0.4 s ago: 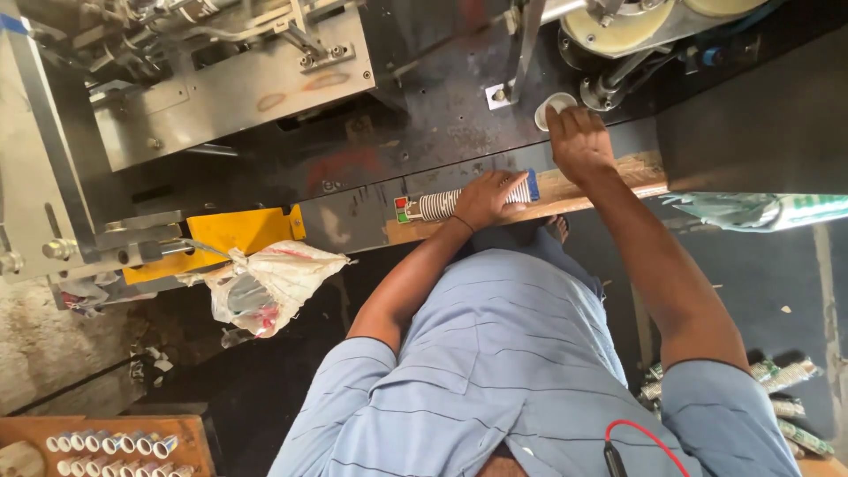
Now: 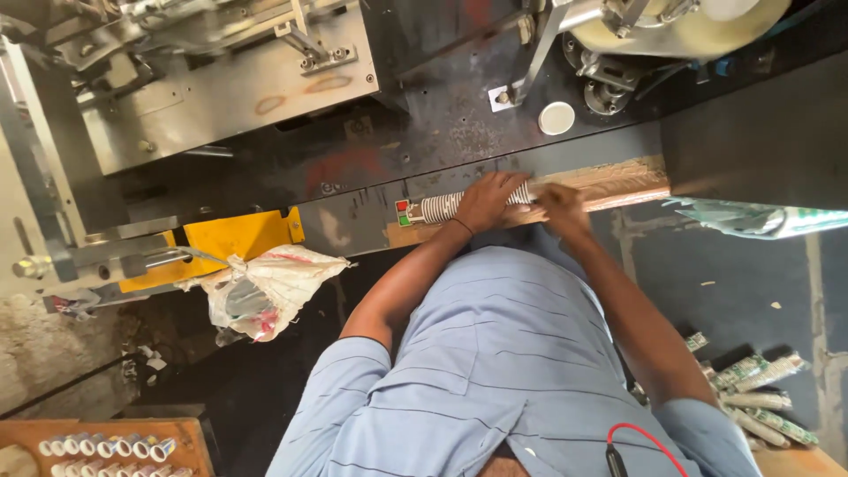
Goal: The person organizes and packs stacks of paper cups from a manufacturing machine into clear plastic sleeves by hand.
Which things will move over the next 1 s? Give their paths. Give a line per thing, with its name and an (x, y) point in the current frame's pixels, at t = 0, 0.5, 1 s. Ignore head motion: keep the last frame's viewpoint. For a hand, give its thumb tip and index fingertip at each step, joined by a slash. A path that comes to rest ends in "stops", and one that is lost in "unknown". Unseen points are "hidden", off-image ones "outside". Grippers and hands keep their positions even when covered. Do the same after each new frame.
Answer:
stack of printed paper cups: (465, 203) (457, 203) (480, 222)
left hand: (527, 210)/(528, 175) (480, 219)/(492, 187) (446, 265)/(441, 239)
right hand: (544, 192)/(542, 193) (554, 138)/(558, 132) (617, 242)/(619, 238)

